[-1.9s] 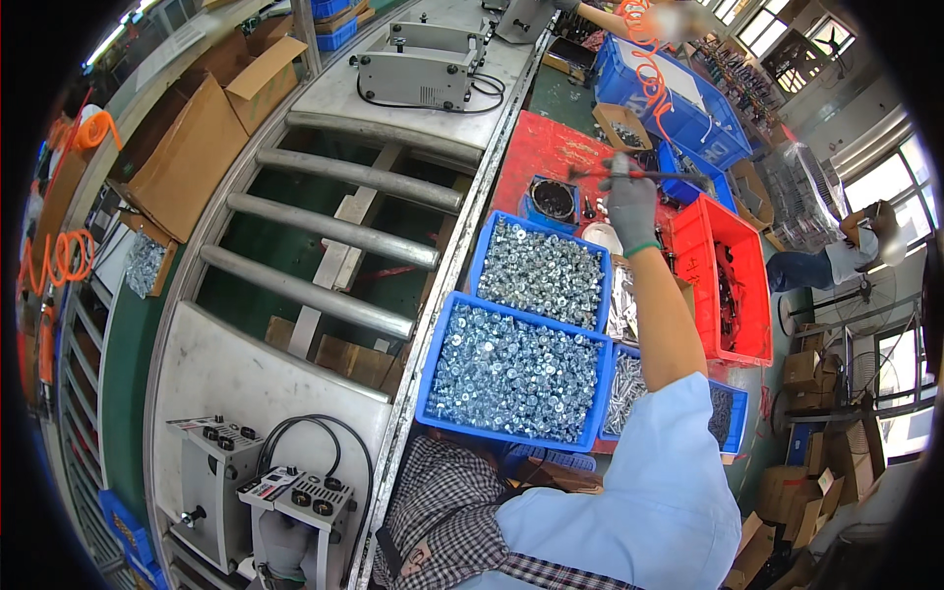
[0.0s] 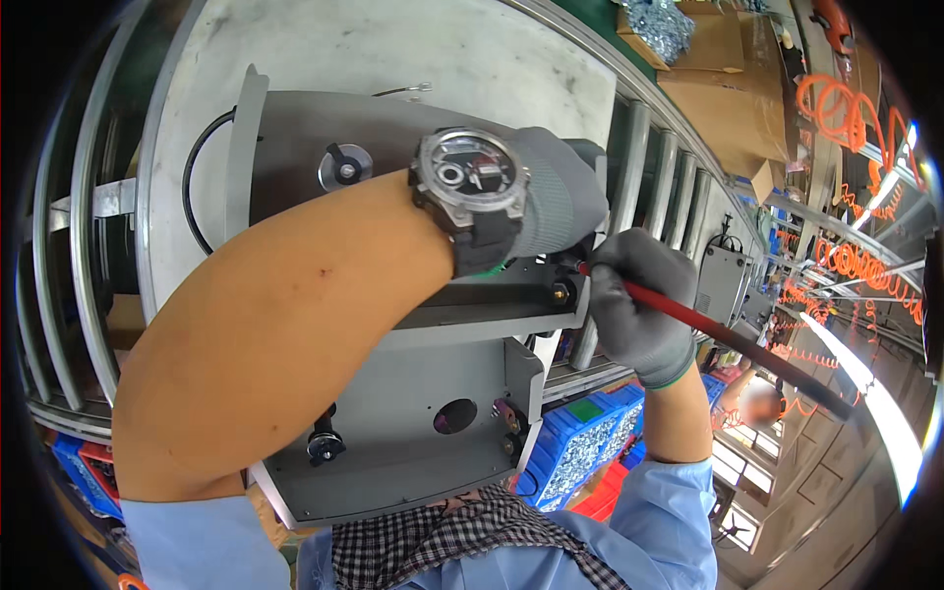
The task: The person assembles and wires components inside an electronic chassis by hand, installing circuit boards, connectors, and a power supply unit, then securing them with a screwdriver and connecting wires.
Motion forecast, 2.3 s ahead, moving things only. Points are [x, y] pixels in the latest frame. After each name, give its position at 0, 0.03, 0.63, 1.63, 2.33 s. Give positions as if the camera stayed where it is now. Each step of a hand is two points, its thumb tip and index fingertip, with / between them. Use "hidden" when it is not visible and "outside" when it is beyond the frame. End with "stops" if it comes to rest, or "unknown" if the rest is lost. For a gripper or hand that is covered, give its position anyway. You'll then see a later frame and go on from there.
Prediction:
long red-handled tool: [705, 324] [699, 319] [698, 323] [658, 495] [641, 475]
left hand: [529, 216]/[528, 209] [538, 219]/[533, 212] [543, 232]/[540, 226] [511, 367]/[521, 355] [519, 367]/[518, 357]
right hand: [612, 270]/[607, 269] [605, 267]/[599, 266] [597, 297]/[601, 294] [645, 484]/[643, 455] [567, 429]/[570, 431]

